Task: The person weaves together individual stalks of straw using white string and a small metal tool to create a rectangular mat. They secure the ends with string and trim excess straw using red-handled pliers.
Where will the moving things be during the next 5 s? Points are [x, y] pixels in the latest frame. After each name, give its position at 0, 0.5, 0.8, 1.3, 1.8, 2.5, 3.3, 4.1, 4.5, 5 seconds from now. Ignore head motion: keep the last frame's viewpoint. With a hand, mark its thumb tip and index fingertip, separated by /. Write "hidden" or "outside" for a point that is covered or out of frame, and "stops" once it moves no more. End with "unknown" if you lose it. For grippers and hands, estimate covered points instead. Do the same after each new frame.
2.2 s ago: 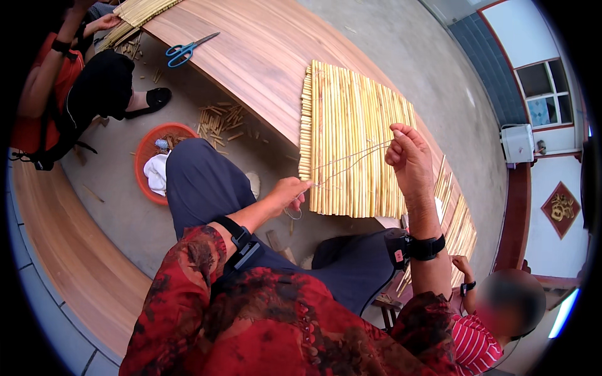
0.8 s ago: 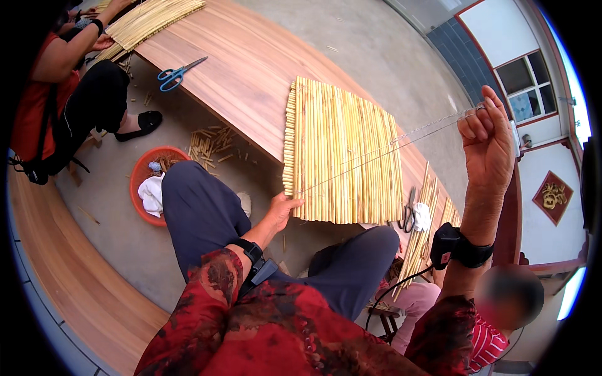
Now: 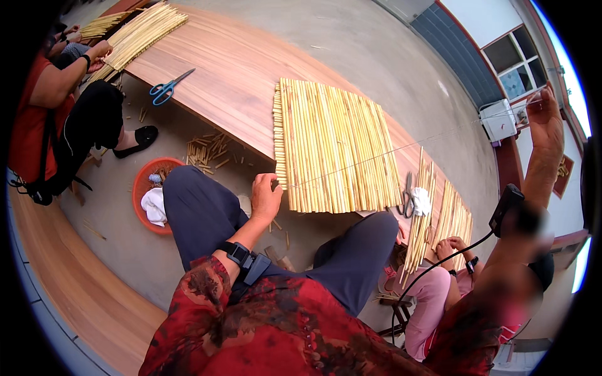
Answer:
white string: [400, 149] [367, 174] [331, 176] [324, 169] [329, 168] [318, 187] [307, 239] [346, 232] [340, 231] [341, 239]
metal needle: [414, 111] [402, 126] hidden hidden hidden hidden hidden hidden hidden hidden
left hand: [278, 186]/[273, 181] [291, 191]/[293, 187] [294, 195]/[296, 191] [293, 199]/[295, 192] [288, 190]/[287, 184] [270, 192]/[279, 190] [291, 229]/[293, 225] [248, 153]/[255, 158] [237, 159]/[243, 157] [231, 162]/[238, 150]
right hand: [545, 89]/[540, 78] [422, 118]/[415, 114] [365, 154]/[362, 151] [305, 189]/[307, 189] [284, 188]/[286, 188] [271, 185]/[275, 189] [318, 248]/[318, 243] [407, 278]/[410, 274] [414, 284]/[414, 283] [420, 295]/[422, 293]

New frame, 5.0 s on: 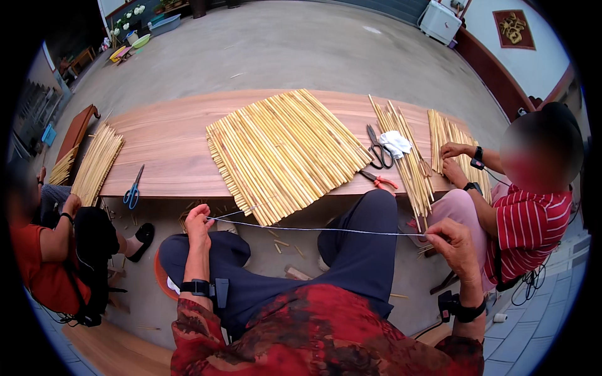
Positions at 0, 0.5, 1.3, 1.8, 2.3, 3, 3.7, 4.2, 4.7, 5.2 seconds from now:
white string: [315, 229] [301, 240] [277, 220] [257, 207] [259, 213] [263, 210] [262, 217] [260, 216] [258, 215] [258, 203]
left hand: [205, 216]/[206, 204] [286, 235]/[295, 223] [275, 226]/[280, 230] [230, 200]/[236, 202] [247, 215]/[248, 216] [256, 223]/[258, 230] [261, 231]/[260, 236] [262, 233]/[262, 234] [265, 233]/[265, 235] [265, 234]/[262, 239]
right hand: [430, 239]/[431, 235] [314, 245]/[316, 239] [285, 221]/[280, 220] [282, 210]/[281, 211] [274, 221]/[275, 220] [276, 217]/[279, 217] [269, 214]/[271, 213] [265, 211]/[265, 208] [263, 211]/[265, 209] [258, 174]/[260, 176]

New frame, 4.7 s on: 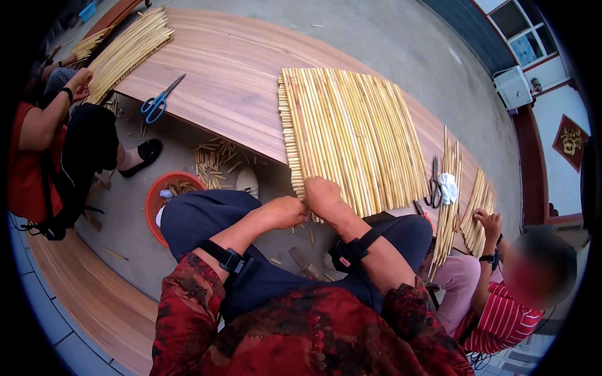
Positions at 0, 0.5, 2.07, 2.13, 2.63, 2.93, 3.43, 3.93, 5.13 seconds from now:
woven straw mat: [349, 138] [349, 138] [349, 138] [349, 138] [356, 141] [347, 137] [342, 113] [407, 106] [358, 160]
white string: [304, 196] [316, 188] [368, 150] [373, 161] [417, 173] [407, 177] [353, 160] [381, 228] hidden
metal needle: hidden hidden [441, 135] [457, 144] [465, 156] [471, 165] [390, 171] hidden hidden
left hand: [305, 221]/[302, 221] [306, 222]/[299, 224] [288, 171]/[281, 179] [288, 177]/[282, 186] [312, 198]/[313, 197] [305, 189]/[306, 183] [309, 191]/[303, 161] [363, 256]/[367, 211] [350, 249]/[366, 236]
right hand: [311, 194]/[312, 191] [334, 159]/[334, 162] [446, 148]/[440, 143] [464, 155]/[459, 149] [573, 165]/[576, 154] [492, 164]/[486, 155] [389, 187]/[384, 184] [421, 220]/[423, 213] [392, 202]/[384, 190]

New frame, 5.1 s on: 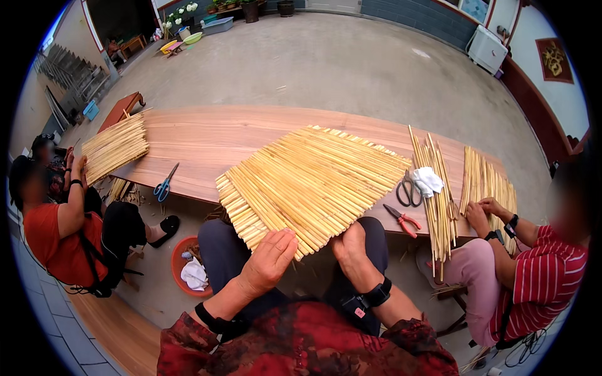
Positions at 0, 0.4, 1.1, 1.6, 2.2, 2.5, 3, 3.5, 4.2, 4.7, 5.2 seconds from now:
woven straw mat: [309, 186] [298, 191] [297, 191] [309, 192] [320, 188] [313, 194] [308, 199] [305, 201] [295, 196] stops
left hand: [287, 256]/[294, 240] [289, 272]/[297, 253] [294, 271]/[300, 252] [289, 283]/[294, 254] [287, 276]/[297, 251] [281, 282]/[291, 251] [283, 273]/[294, 250] [268, 272]/[279, 244] [276, 260]/[286, 243] [266, 271]/[272, 252] [272, 270]/[267, 244]
right hand: [344, 210]/[335, 202] [350, 224]/[342, 219] [351, 226]/[344, 220] [348, 224]/[340, 219] [345, 225]/[337, 220] [348, 225]/[340, 220] [351, 224]/[342, 218] stops

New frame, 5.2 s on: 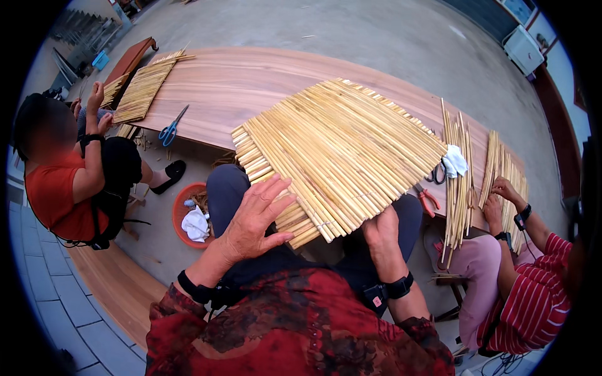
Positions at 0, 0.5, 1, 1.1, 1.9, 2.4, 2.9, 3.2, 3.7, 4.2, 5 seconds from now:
woven straw mat: [336, 155] [340, 154] [356, 119] [362, 105] [333, 70] [329, 62] [331, 63] [332, 61] [367, 71] [343, 123] [342, 95]
white string: hidden hidden [328, 198] [322, 184] [277, 116] [269, 110] [268, 110] [277, 101] [334, 121] [349, 203] [347, 186]
metal needle: hidden hidden hidden [328, 168] [270, 97] [264, 95] [268, 98] [292, 112] [351, 102] [358, 119] [367, 145]
left hand: [288, 232]/[287, 202] [297, 230]/[317, 209] [298, 194]/[310, 164] [291, 176]/[299, 144] [243, 101]/[240, 83] [239, 101]/[236, 82] [249, 107]/[244, 86] [252, 106]/[247, 85] [283, 140]/[279, 108] [301, 199]/[315, 156] [316, 157]/[326, 121]
right hand: [379, 191]/[370, 183] [378, 186]/[369, 176] [353, 189]/[346, 187] [342, 183]/[336, 179] [294, 120]/[289, 109] [285, 116]/[281, 106] [288, 119]/[284, 111] [304, 118]/[297, 114] [354, 119]/[338, 116] [385, 171]/[372, 160] [373, 161]/[360, 155]

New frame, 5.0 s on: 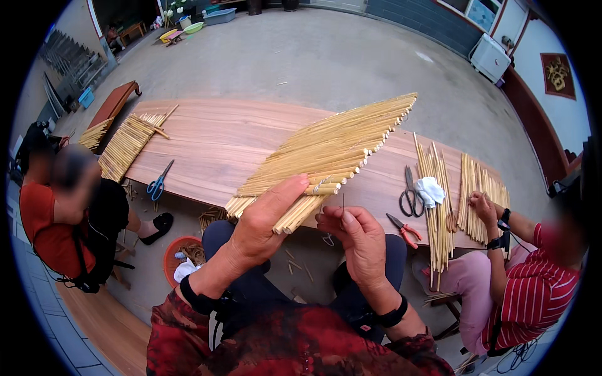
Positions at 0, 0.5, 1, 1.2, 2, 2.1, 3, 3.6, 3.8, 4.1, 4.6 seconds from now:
woven straw mat: [318, 158] [304, 124] [292, 114] [288, 112] [288, 111] [289, 113] [292, 112] [295, 113] [295, 113] [296, 114] [330, 130]
white string: [328, 239] [272, 164] [246, 143] [241, 143] [245, 150] [247, 150] [251, 150] [254, 149] [254, 149] [255, 150] [316, 207]
metal needle: [343, 200] [280, 168] [247, 146] [244, 147] [243, 144] [245, 144] [250, 145] [254, 145] [254, 144] [256, 144] [309, 182]
left hand: [298, 216]/[305, 184] [252, 175]/[250, 148] [224, 165]/[226, 143] [219, 164]/[220, 140] [224, 166]/[225, 144] [226, 168]/[227, 146] [229, 169]/[233, 152] [233, 172]/[233, 151] [233, 171]/[235, 151] [234, 172]/[235, 151] [286, 207]/[280, 170]
right hand: [350, 214]/[338, 210] [301, 179]/[297, 167] [270, 171]/[264, 156] [265, 171]/[260, 157] [266, 163]/[260, 149] [268, 163]/[261, 149] [274, 163]/[267, 152] [279, 163]/[272, 152] [280, 162]/[273, 151] [280, 162]/[274, 152] [330, 197]/[323, 183]

